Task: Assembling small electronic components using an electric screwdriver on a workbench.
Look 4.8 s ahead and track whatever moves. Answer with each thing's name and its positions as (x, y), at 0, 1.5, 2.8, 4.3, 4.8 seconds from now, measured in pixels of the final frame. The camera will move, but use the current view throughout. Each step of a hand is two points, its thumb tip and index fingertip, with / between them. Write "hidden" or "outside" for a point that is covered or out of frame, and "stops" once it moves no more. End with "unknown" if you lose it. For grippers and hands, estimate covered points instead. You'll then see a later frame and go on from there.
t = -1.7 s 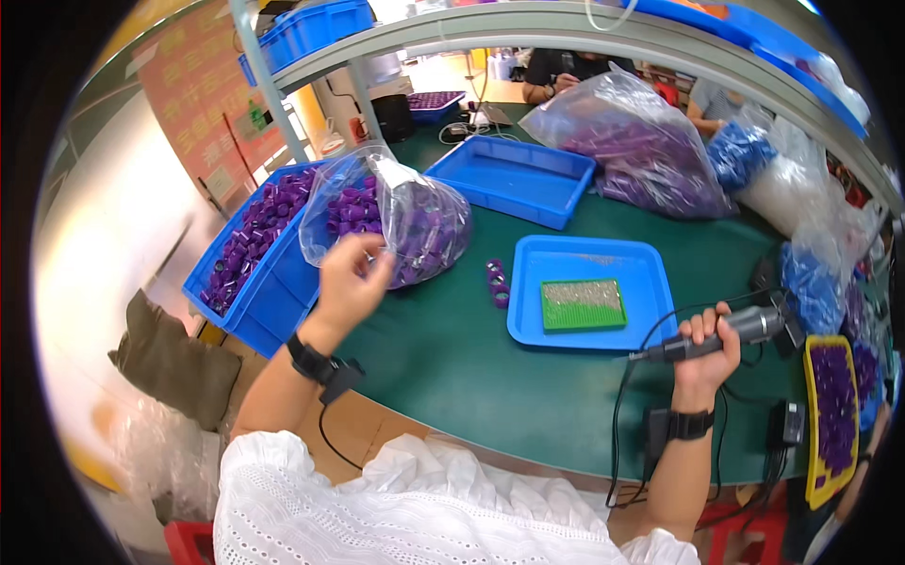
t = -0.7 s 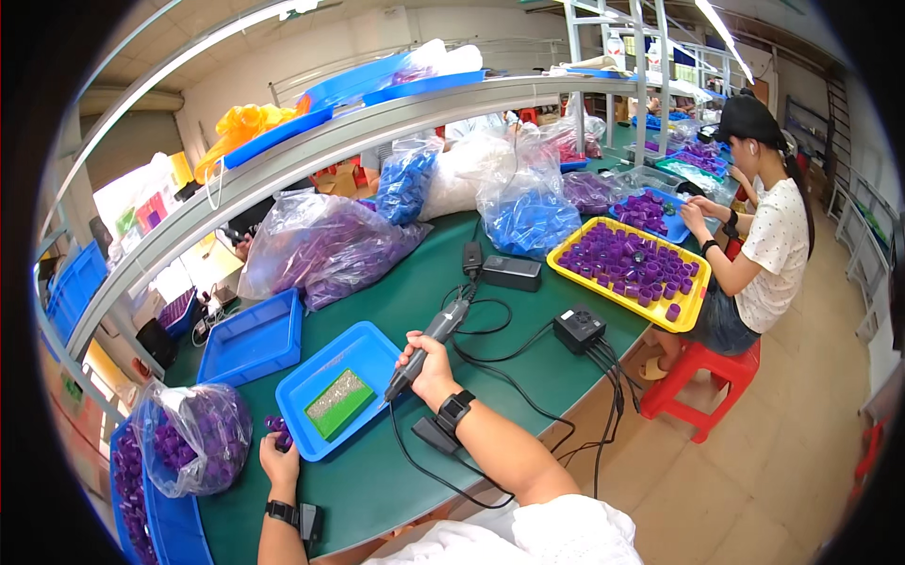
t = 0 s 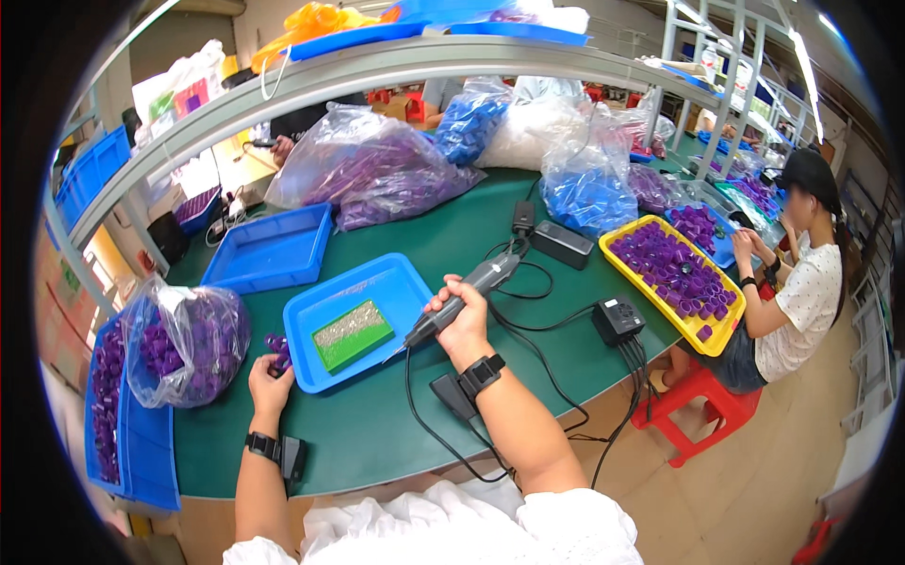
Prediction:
grey electric screwdriver: (464, 295) (374, 248) (348, 272) (328, 349) (328, 351)
purple cap with circuit board: (279, 367) (360, 413) (367, 413) (367, 404) (370, 405)
left hand: (292, 368)/(279, 361) (365, 424)/(353, 409) (358, 424)/(351, 414) (358, 418)/(351, 400) (360, 418)/(353, 400)
right hand: (451, 282)/(449, 276) (355, 263)/(356, 243) (332, 292)/(339, 273) (319, 380)/(324, 348) (320, 383)/(322, 354)

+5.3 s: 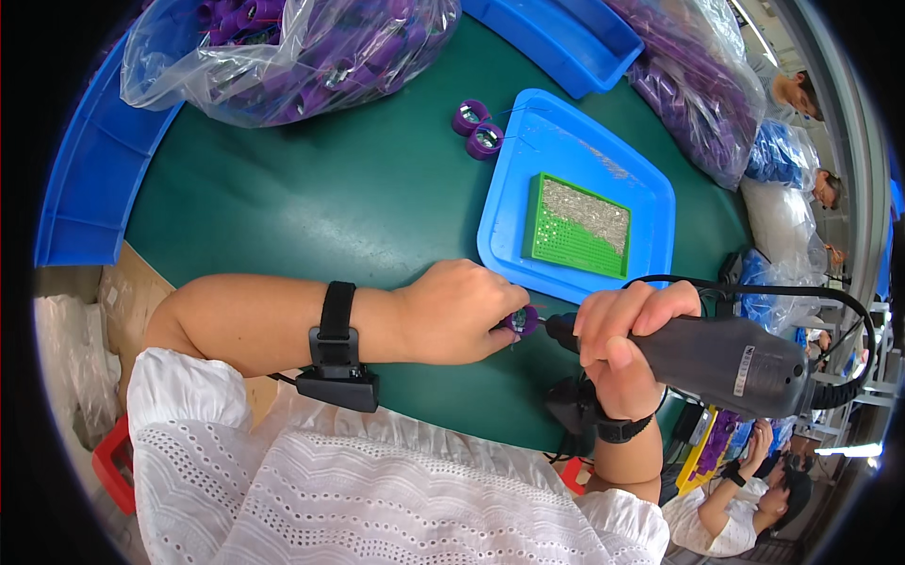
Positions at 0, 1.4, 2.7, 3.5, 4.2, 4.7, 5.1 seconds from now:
grey electric screwdriver: (690, 355) (718, 262) (749, 348) (700, 383) (730, 405) (693, 382) (683, 374)
purple cap with circuit board: (522, 319) (519, 321) (518, 319) (513, 316) (507, 330) (516, 335) (517, 338)
left hand: (509, 339)/(518, 307) (502, 335)/(516, 305) (504, 336)/(519, 305) (493, 332)/(522, 302) (493, 349)/(513, 322) (499, 352)/(513, 321) (499, 353)/(512, 323)
right hand: (601, 344)/(650, 322) (664, 233)/(695, 204) (732, 331)/(766, 292) (614, 371)/(667, 338) (721, 424)/(746, 378) (646, 398)/(685, 352) (624, 391)/(666, 341)

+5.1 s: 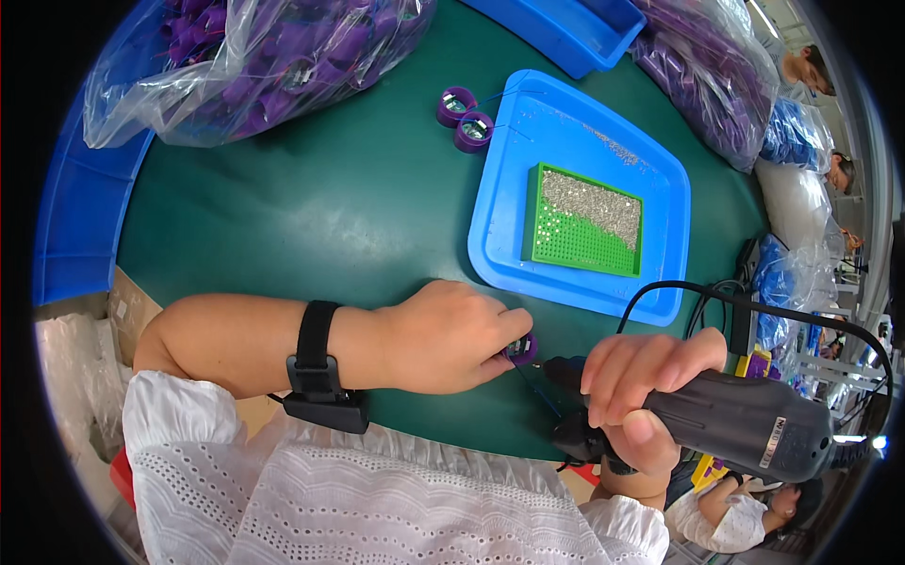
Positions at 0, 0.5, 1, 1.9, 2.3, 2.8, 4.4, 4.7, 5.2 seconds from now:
grey electric screwdriver: (700, 407) (697, 411) (700, 394) (763, 450) (802, 450) (805, 455) (742, 275) (743, 274) (771, 334)
purple cap with circuit board: (455, 106) (455, 106) (455, 106) (455, 106) (455, 106) (438, 97) (509, 333) stops
right hand: (631, 427)/(682, 366) (609, 425)/(668, 375) (605, 415)/(656, 366) (724, 464)/(774, 380) (802, 453)/(836, 398) (795, 459)/(831, 405) (674, 240)/(711, 219) (662, 235)/(708, 216) (716, 297)/(758, 272)

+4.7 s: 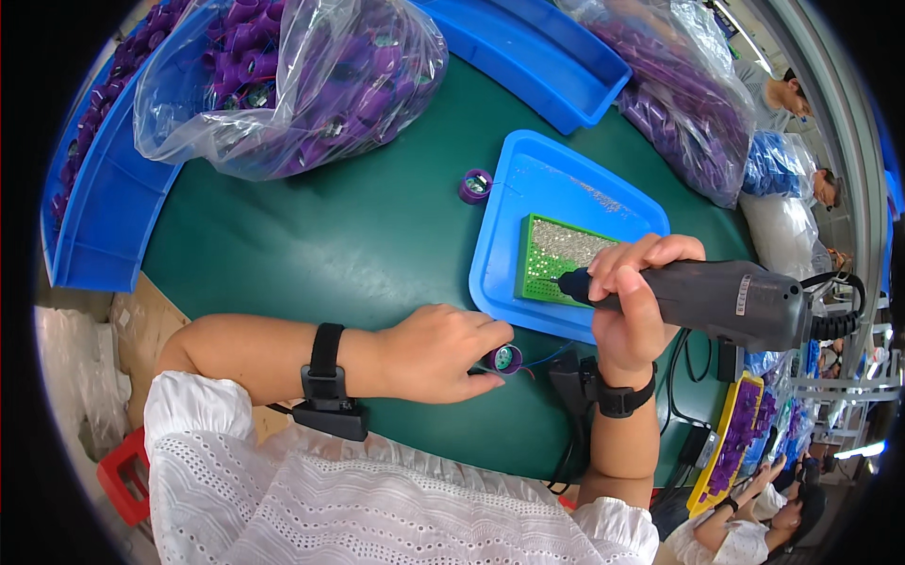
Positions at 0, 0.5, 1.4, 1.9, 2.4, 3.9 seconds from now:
grey electric screwdriver: (696, 297) (719, 342) (660, 424) (647, 425) (644, 434) (622, 458)
right hand: (623, 270)/(664, 252) (665, 315)/(705, 293) (584, 412)/(636, 384) (572, 410)/(624, 383) (563, 420)/(617, 394) (543, 441)/(600, 417)

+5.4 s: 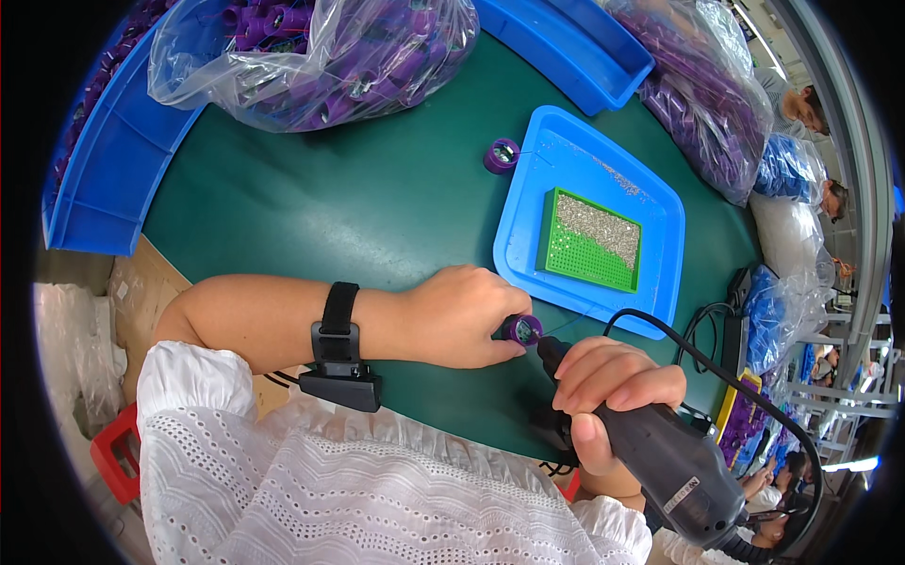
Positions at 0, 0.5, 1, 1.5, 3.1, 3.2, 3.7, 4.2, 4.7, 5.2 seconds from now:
grey electric screwdriver: (648, 435) (649, 435) (665, 402) (683, 347) (718, 270) (717, 270) (725, 272) (749, 316) (741, 311) (738, 342)
left hand: (513, 350)/(510, 329) (512, 352)/(513, 326) (507, 352)/(520, 327) (510, 351)/(522, 324) (503, 354)/(505, 313) (502, 357)/(505, 313) (503, 357)/(504, 316) (527, 281)/(559, 254) (529, 288)/(534, 284) (529, 291)/(532, 287)
right hand: (566, 420)/(624, 395) (568, 413)/(626, 392) (553, 373)/(604, 350) (586, 337)/(634, 305) (649, 245)/(685, 229) (649, 245)/(685, 229) (661, 253)/(697, 233) (759, 312)/(773, 275) (749, 306)/(757, 271) (736, 337)/(759, 299)

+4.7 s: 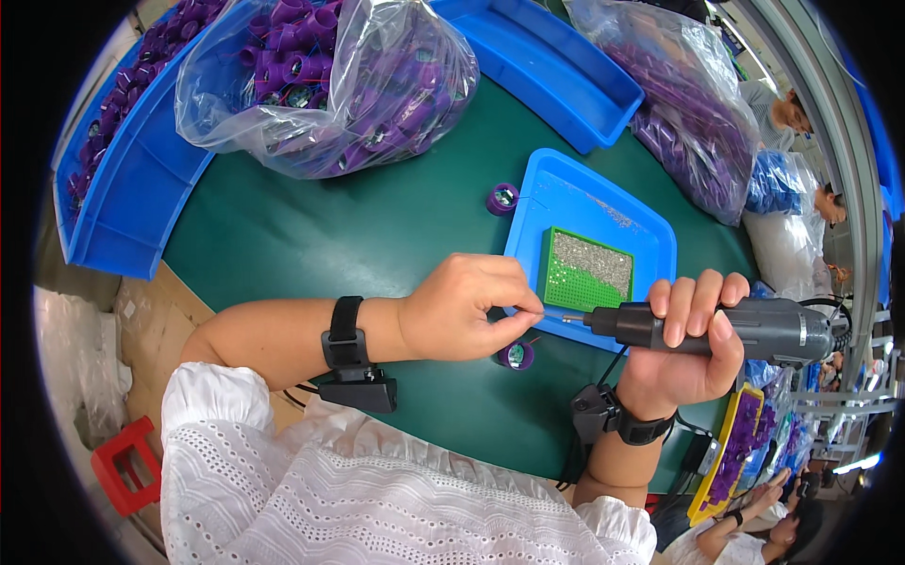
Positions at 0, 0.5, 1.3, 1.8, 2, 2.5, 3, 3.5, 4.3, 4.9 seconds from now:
grey electric screwdriver: (718, 328) (713, 355) (678, 390) (668, 380) (667, 379) (661, 376) (675, 379) (777, 460) (734, 292) (704, 279)
purple cap with circuit board: (503, 199) (503, 199) (503, 199) (503, 199) (503, 199) (503, 199) (503, 199) (503, 199) (514, 360) (514, 350)
left hand: (529, 318)/(533, 315) (528, 321)/(531, 318) (508, 368)/(518, 342) (509, 368)/(517, 344) (509, 367)/(519, 345) (512, 367)/(522, 343) (512, 372)/(522, 347) outside (502, 373)/(511, 351) (502, 367)/(511, 342)
right hand: (724, 323)/(733, 291) (710, 351)/(732, 316) (605, 379)/(655, 353) (592, 368)/(639, 338) (583, 368)/(632, 341) (572, 370)/(617, 346) (600, 377)/(644, 321) (771, 457)/(820, 400) (694, 272)/(714, 252) (651, 260)/(678, 244)

